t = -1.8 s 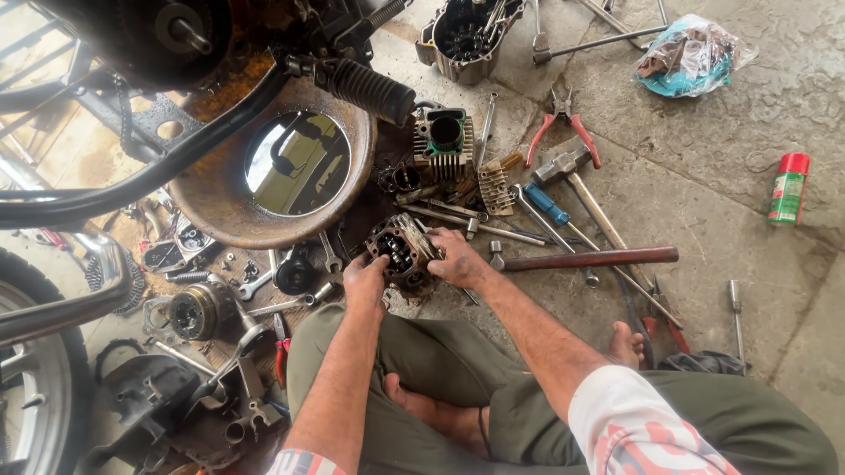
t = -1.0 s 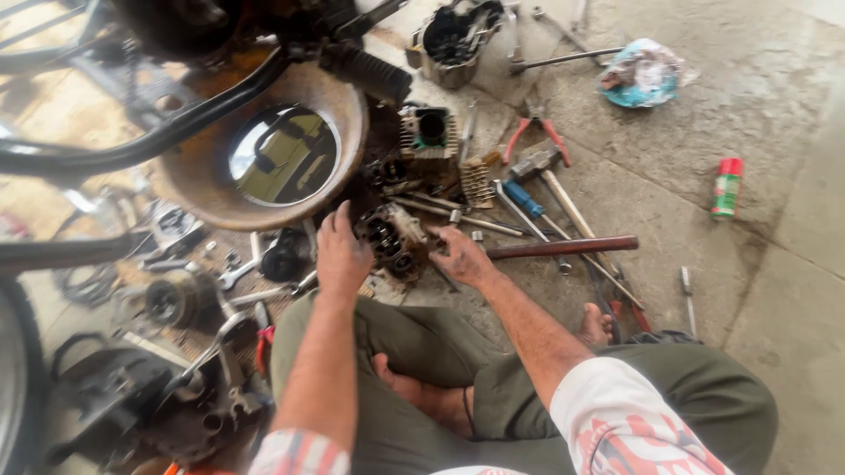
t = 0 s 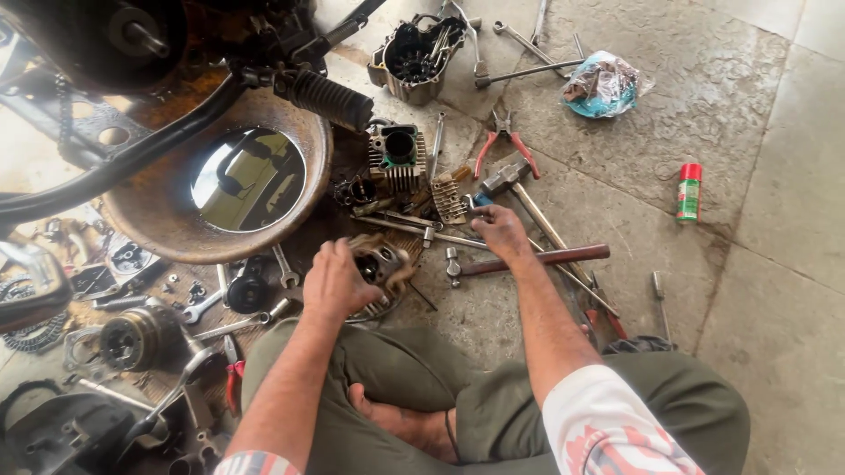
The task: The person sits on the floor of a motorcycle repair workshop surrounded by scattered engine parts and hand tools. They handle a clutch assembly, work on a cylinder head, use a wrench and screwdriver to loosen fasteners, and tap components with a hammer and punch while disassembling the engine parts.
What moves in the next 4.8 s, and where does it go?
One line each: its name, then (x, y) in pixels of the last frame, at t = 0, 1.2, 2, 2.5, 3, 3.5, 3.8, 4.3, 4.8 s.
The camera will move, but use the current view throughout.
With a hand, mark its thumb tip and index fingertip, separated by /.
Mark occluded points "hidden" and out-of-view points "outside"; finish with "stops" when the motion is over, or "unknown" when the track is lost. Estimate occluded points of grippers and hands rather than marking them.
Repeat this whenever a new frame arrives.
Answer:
long blue-handled screwdriver: (486, 202) (504, 227) stops
stubby black-handled screwdriver: hidden hidden (463, 218) (415, 249) (407, 251) (402, 256) (405, 257) (409, 245) (405, 255)
left hand: (375, 297)/(345, 243) (388, 275)/(324, 241) (361, 263)/(335, 243) (359, 265)/(338, 250) (361, 264)/(342, 250) (342, 237)/(334, 256) stops
right hand: (473, 222)/(475, 211) (453, 221)/(453, 223) (452, 227)/(442, 229) (418, 253)/(414, 251) (409, 255)/(406, 253) (400, 259)/(405, 259) (395, 267)/(404, 257) (399, 256)/(415, 255) (402, 258)/(408, 257)

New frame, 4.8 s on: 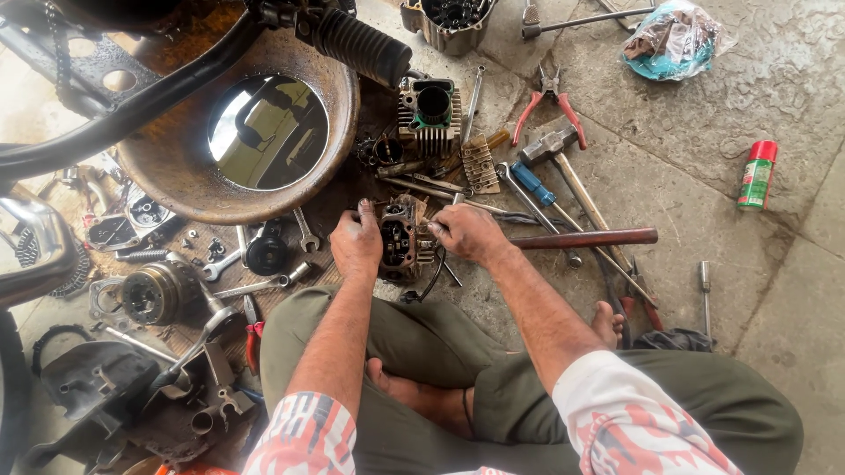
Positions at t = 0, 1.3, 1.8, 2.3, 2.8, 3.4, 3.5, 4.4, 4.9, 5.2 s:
stubby black-handled screwdriver: (434, 226) (431, 230) (435, 233) (428, 241) (431, 238) (432, 238) (432, 237) (429, 237) (432, 232) (431, 230)
left hand: (365, 201)/(364, 220) (363, 204)/(361, 221) (362, 205)/(361, 220) (364, 205)/(362, 220) (364, 207)/(363, 223) (363, 207)/(361, 220) (363, 207)/(361, 220) (362, 205)/(362, 224) (373, 220)/(360, 234) (372, 222)/(363, 243)
right hand: (432, 229)/(438, 228) (431, 238)/(442, 233) (424, 243)/(444, 234) (423, 246)/(430, 231) (429, 247)/(439, 238) (434, 244)/(446, 242) (433, 242)/(448, 242) (426, 241)/(430, 235) stops

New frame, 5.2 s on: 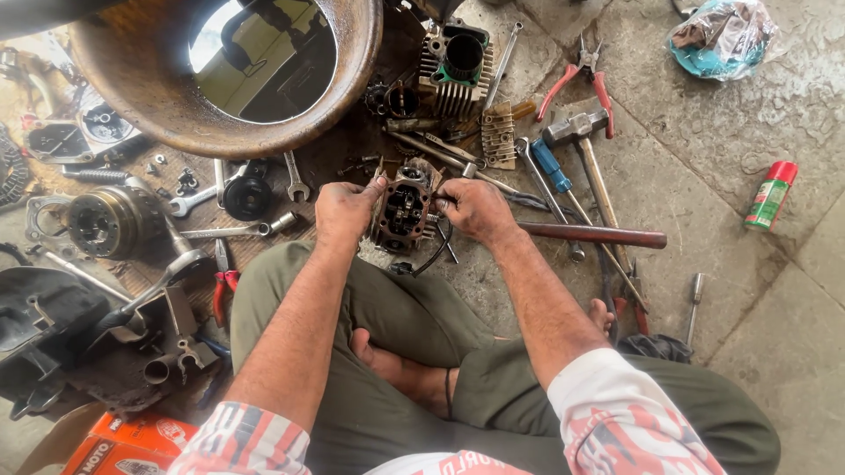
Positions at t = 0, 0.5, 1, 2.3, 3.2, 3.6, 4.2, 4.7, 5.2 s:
stubby black-handled screwdriver: (444, 199) (455, 199) (448, 230) (443, 240) (444, 236) (449, 229) (486, 212) (529, 210) (582, 209)
left hand: (385, 180)/(370, 201) (388, 165)/(360, 185) (388, 167)/(373, 199) (385, 167)/(375, 198) (386, 166)/(375, 193) (385, 163)/(374, 187) (377, 180)/(357, 194) (226, 175)/(231, 160) (230, 170)/(226, 154)
right hand: (439, 203)/(445, 200) (443, 207)/(457, 206) (446, 238)/(454, 236) (431, 247)/(450, 246) (435, 242)/(446, 238) (431, 241)/(447, 236) (462, 223)/(481, 221) (527, 199)/(552, 175) (568, 207)/(590, 183)

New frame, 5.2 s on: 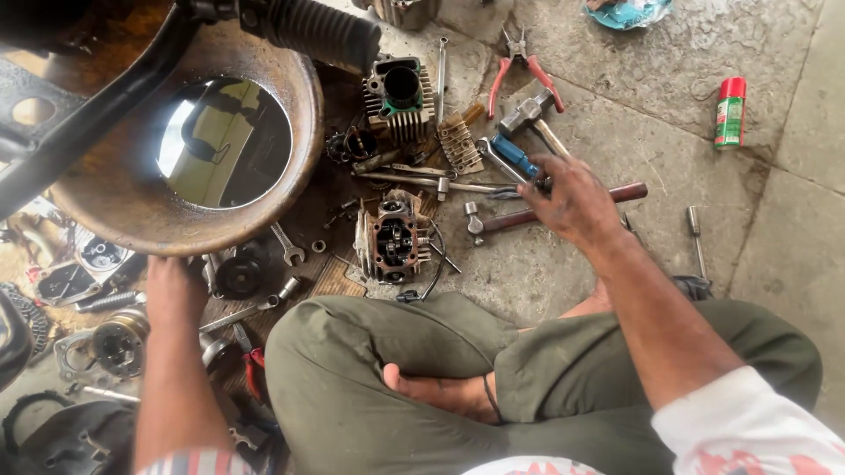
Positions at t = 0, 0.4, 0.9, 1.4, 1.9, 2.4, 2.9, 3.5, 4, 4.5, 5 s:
left hand: (201, 260)/(193, 246) (383, 257)/(376, 247) (345, 220)/(333, 213) (358, 219)/(350, 231) (359, 220)/(351, 235) (359, 219)/(352, 235) (360, 220)/(351, 235) (359, 219)/(347, 233) stops
right hand: (518, 191)/(532, 162) (450, 250)/(435, 229) (428, 247)/(421, 234) (423, 255)/(422, 244) (420, 258)/(419, 248) (417, 248)/(435, 263) (413, 256)/(416, 254) (414, 254)/(420, 254) (413, 248)/(416, 259) (415, 245)/(419, 264) (411, 243)/(408, 266)

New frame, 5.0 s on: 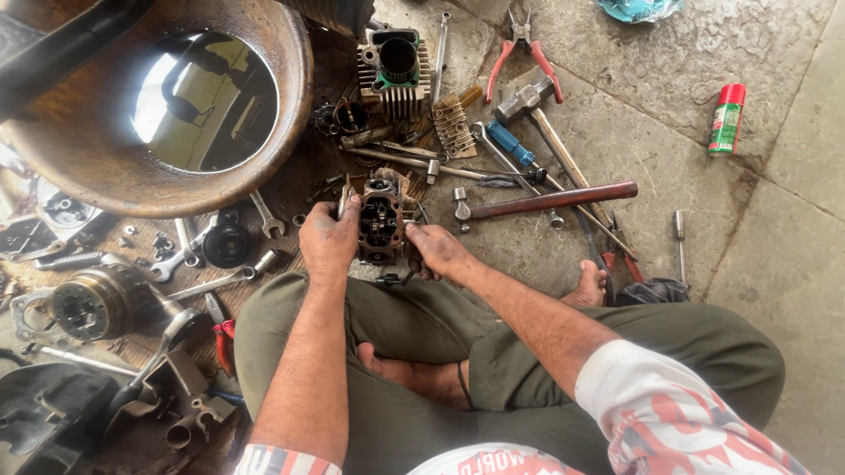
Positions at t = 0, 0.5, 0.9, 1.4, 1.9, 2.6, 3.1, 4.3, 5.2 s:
metal cylinder head with rocker arms: (380, 218) (379, 213) (386, 212) (381, 208) (381, 210) (384, 208) (383, 202) stops
long blue-handled screwdriver: (541, 173) (541, 173) (517, 152) (676, 100) (513, 186) (480, 214) (423, 319) (493, 234) (387, 281)
left hand: (355, 197)/(338, 209) (348, 197)/(334, 215) (351, 196)/(336, 215) (348, 186)/(315, 205) (355, 177)/(328, 183) (356, 177)/(336, 179) (348, 178)/(342, 178) stops
right hand: (408, 227)/(403, 250) (443, 180)/(444, 198) (511, 147)/(516, 125) (781, 68)/(726, 82) (636, 164)/(544, 161) (572, 230)/(495, 201) (404, 399)/(403, 367) (523, 252)/(472, 249) (292, 382)/(315, 372)

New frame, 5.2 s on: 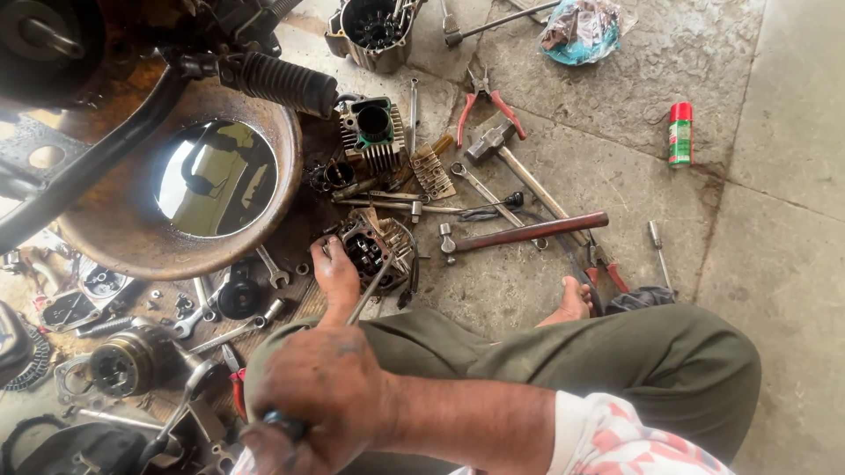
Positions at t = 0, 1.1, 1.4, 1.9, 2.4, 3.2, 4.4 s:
long blue-handled screwdriver: (346, 327) (433, 258) (432, 237) (436, 269) (503, 259) (492, 242) (495, 181)
left hand: (335, 237)/(333, 236) (334, 233)/(331, 237) (334, 233)/(332, 235) (335, 232)/(333, 234) (336, 231)/(334, 233) (341, 229)/(337, 232) (370, 223)/(361, 215)
right hand: (258, 423)/(283, 414) (481, 233)/(473, 254) (470, 226)/(472, 236) (444, 289)/(439, 277) (565, 289)/(544, 294) (560, 254)/(535, 268) (532, 171)/(557, 160)

